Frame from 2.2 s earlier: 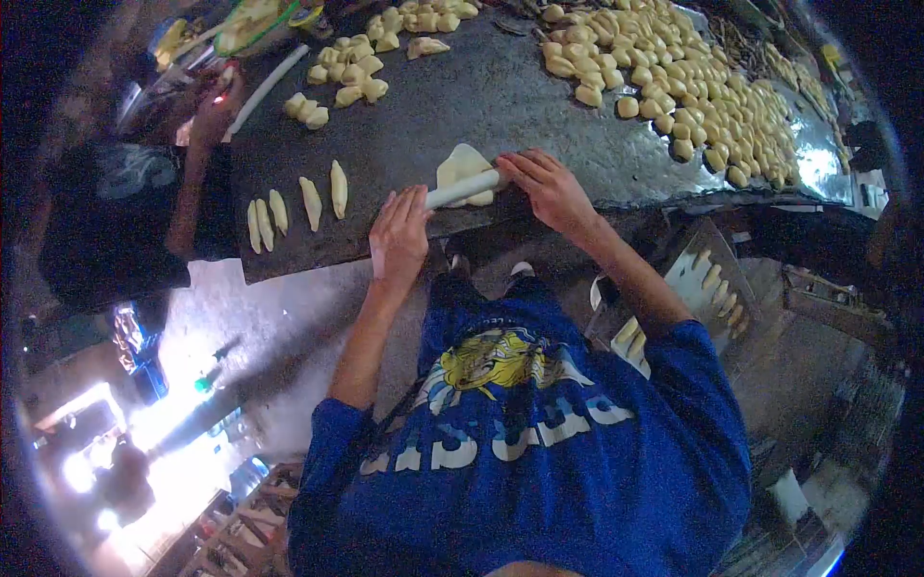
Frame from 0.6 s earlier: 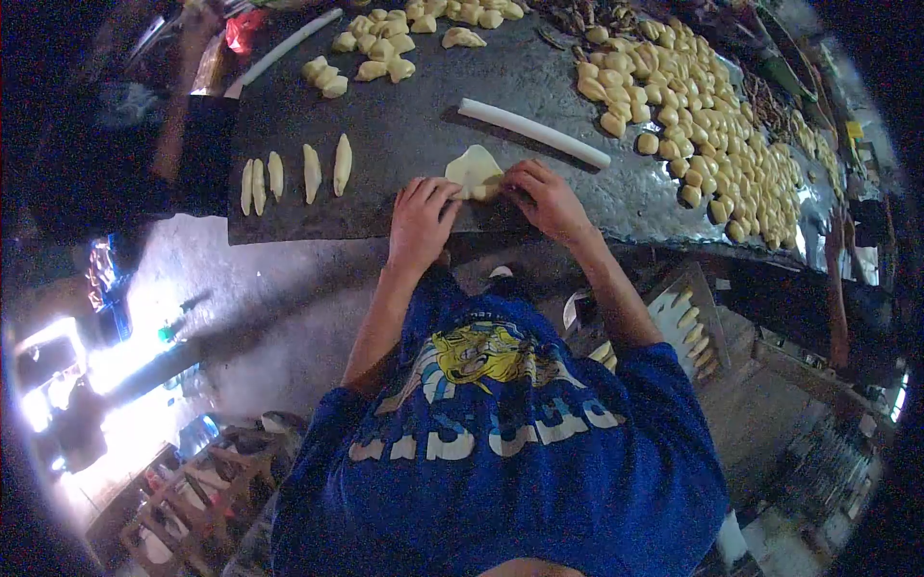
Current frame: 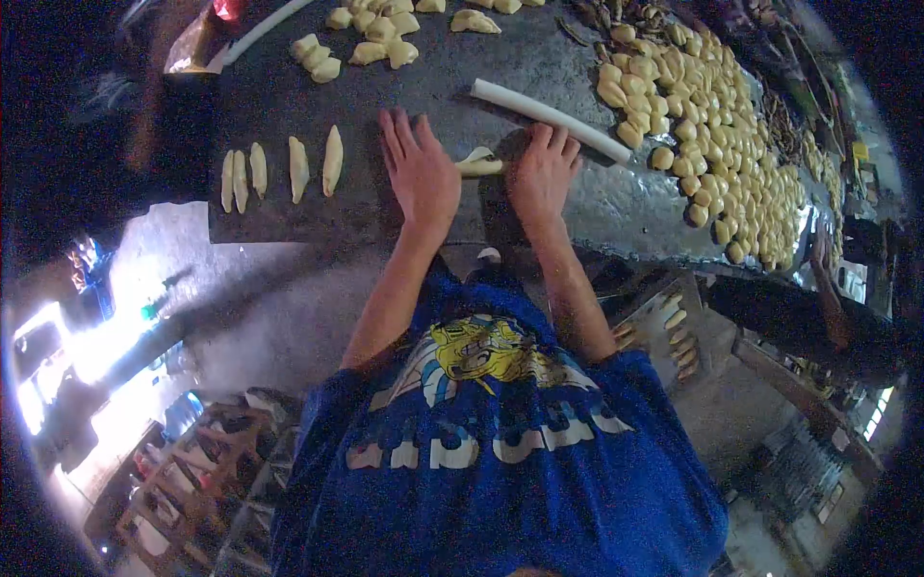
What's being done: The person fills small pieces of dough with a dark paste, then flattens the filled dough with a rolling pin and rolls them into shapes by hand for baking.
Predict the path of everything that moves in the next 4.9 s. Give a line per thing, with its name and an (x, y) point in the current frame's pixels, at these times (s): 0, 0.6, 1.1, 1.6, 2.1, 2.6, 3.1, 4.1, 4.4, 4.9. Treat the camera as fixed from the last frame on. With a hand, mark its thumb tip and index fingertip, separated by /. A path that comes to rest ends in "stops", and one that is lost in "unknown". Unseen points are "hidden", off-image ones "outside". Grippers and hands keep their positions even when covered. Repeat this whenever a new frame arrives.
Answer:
pale dough piece: (481, 166) (479, 120) (477, 120) (507, 205) (601, 341) (659, 323) (640, 362) stops
tapered dough roll: (332, 160) (332, 160) (332, 160) (332, 160) (332, 160) (332, 160) (332, 160) (332, 160) (312, 112) (498, 263)
tapered dough roll: (297, 169) (297, 169) (297, 169) (297, 169) (297, 169) (297, 169) (297, 169) (297, 169) (282, 126) (259, 150)
left hand: (436, 144)/(421, 117) (397, 61)/(384, 41) (348, 294)/(334, 280) (413, 265)/(420, 251) (432, 306)/(436, 300) (308, 309)/(308, 309) (320, 297)/(322, 299) (290, 164)/(277, 149) (281, 143)/(265, 116) (270, 158)/(255, 149)
right hand: (528, 150)/(542, 127) (514, 84)/(518, 65) (495, 126)/(494, 110) (528, 218)/(516, 214) (610, 370)/(607, 360) (655, 331)/(654, 329) (624, 314)/(626, 314) (336, 142)/(355, 124) (306, 122)/(319, 111) (507, 283)/(505, 258)

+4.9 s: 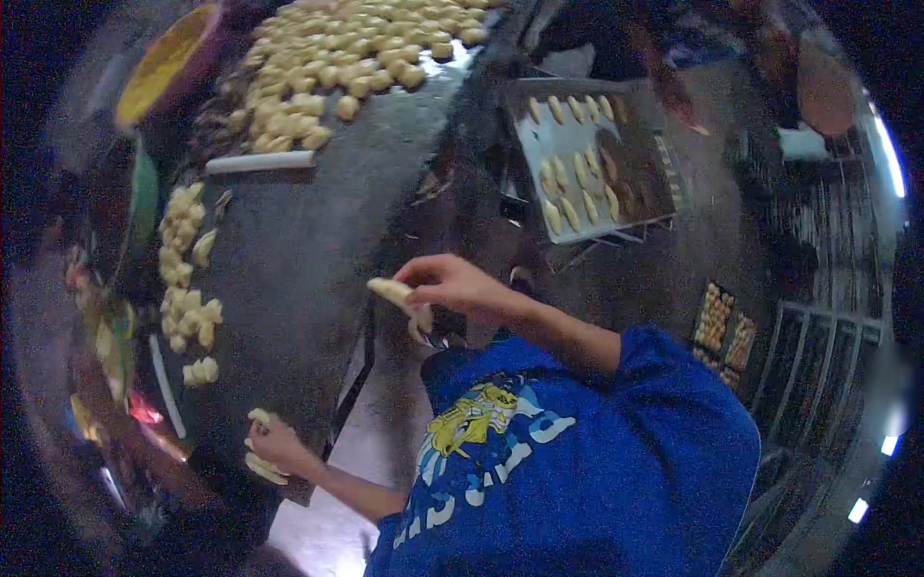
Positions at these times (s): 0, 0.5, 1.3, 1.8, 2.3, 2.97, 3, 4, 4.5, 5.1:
tapered dough roll: (399, 297) (619, 215) (657, 184) (649, 191) (668, 162) (646, 161) stops
tapered dough roll: (261, 420) (405, 354) (551, 284) (556, 291) (555, 293) (568, 286) (569, 285) (638, 188) (633, 164) (634, 171)
left hand: (268, 416)/(258, 423) (417, 363)/(404, 340) (563, 275)/(549, 269) (566, 285)/(555, 278) (563, 287)/(551, 280) (573, 282)/(562, 277) (573, 281)/(562, 276) (633, 191)/(625, 188) (500, 320)/(497, 319) (480, 399)/(477, 398)
right hand: (414, 300)/(398, 289) (626, 214)/(621, 208) (670, 186)/(666, 182) (653, 191)/(655, 185) (669, 165)/(674, 160) (647, 158)/(653, 153) (648, 160)/(653, 156) (643, 193)/(641, 188) (628, 167)/(633, 160) (586, 147)/(592, 146)

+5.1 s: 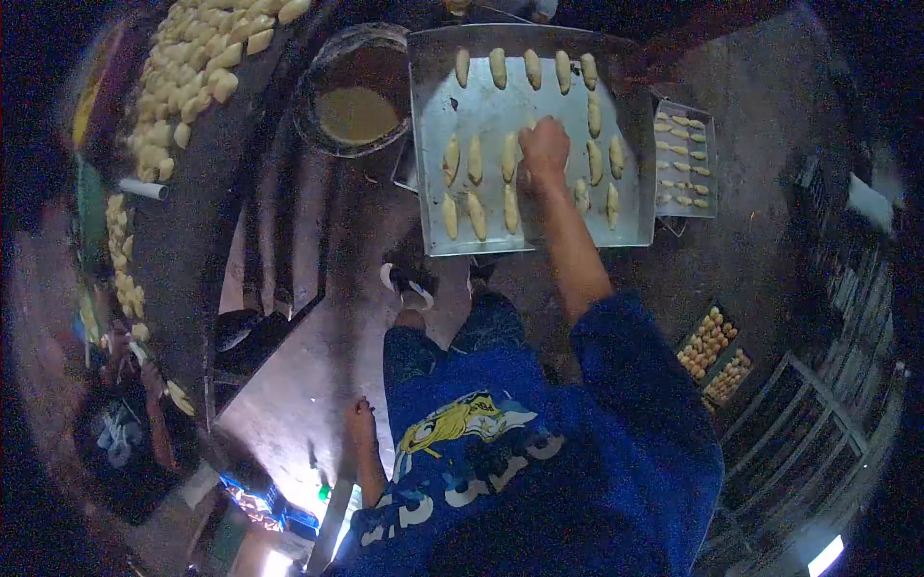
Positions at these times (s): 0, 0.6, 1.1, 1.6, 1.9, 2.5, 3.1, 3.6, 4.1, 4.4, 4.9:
tapered dough roll: hidden hidden hidden hidden (163, 430) (170, 405) (214, 343) (472, 131) (530, 137) stops
tapered dough roll: (179, 400) (179, 400) (179, 400) (179, 400) (179, 400) (187, 404) (201, 402) (192, 423) (190, 428) (203, 465) (217, 408)
dark-flecked dough roll: (530, 137) (496, 107) (501, 110) hidden hidden hidden hidden (508, 147) stops
left hand: (364, 398)/(364, 395) (372, 400)/(374, 399) (375, 403)/(377, 399) (342, 389)/(342, 383) (226, 430)/(223, 422) (188, 417)/(184, 417) (203, 409)/(197, 408) (191, 428)/(188, 423) (189, 441)/(191, 436) (199, 476)/(199, 465) (222, 438)/(218, 417)
right hand: (525, 128)/(538, 126) (489, 116)/(505, 106) (493, 116)/(512, 99) (478, 234)/(486, 216) (210, 382)/(202, 370) (180, 405)/(172, 393) (207, 356)/(209, 337) (417, 146)/(455, 132) (439, 214)/(453, 203) (230, 353)/(227, 338) (219, 430)/(206, 411)

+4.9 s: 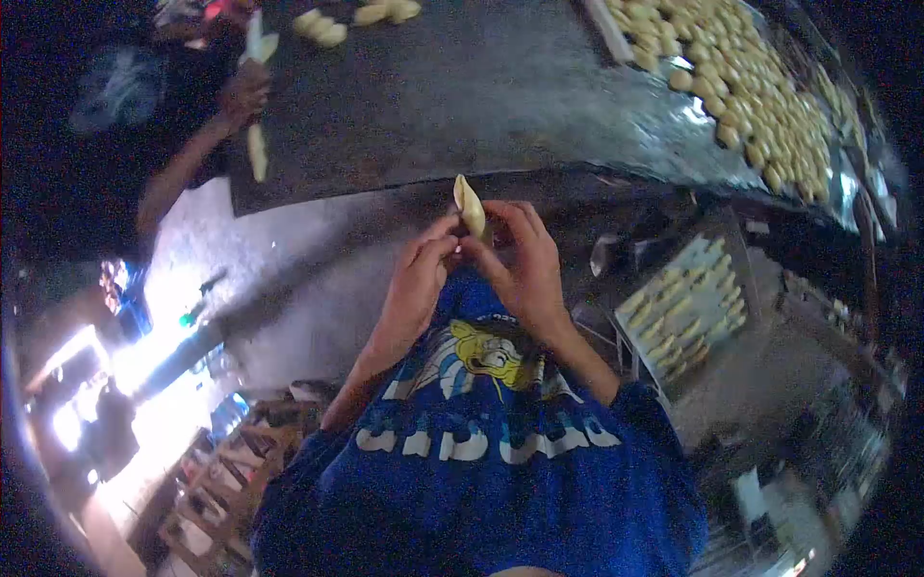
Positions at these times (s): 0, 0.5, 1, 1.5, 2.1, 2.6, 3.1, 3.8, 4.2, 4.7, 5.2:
tapered dough roll: (469, 208) (670, 277) (700, 259) (688, 267) (688, 267) (688, 267) (688, 267) hidden hidden hidden hidden
tapered dough roll: (257, 151) (257, 151) (257, 151) (257, 151) (257, 151) (257, 151) (257, 151) (257, 151) (257, 151) (267, 127) (493, 142)
left hand: (451, 246)/(458, 217) (674, 281)/(677, 264) (595, 275)/(595, 266) (609, 274)/(608, 269) (464, 265)/(458, 261) (545, 269)/(537, 269) (551, 318)/(546, 313) (447, 323)/(445, 320) (320, 195)/(306, 195) (278, 129)/(266, 132) (456, 159)/(480, 149)
right hand: (473, 238)/(485, 202) (676, 294)/(673, 280) (703, 267)/(707, 264) (655, 360)/(653, 368) (648, 356)/(644, 356) (657, 386)/(655, 381) (643, 376)/(638, 374) (652, 352)/(635, 350) (623, 312)/(613, 305) (498, 229)/(493, 214) (494, 167)/(517, 142)

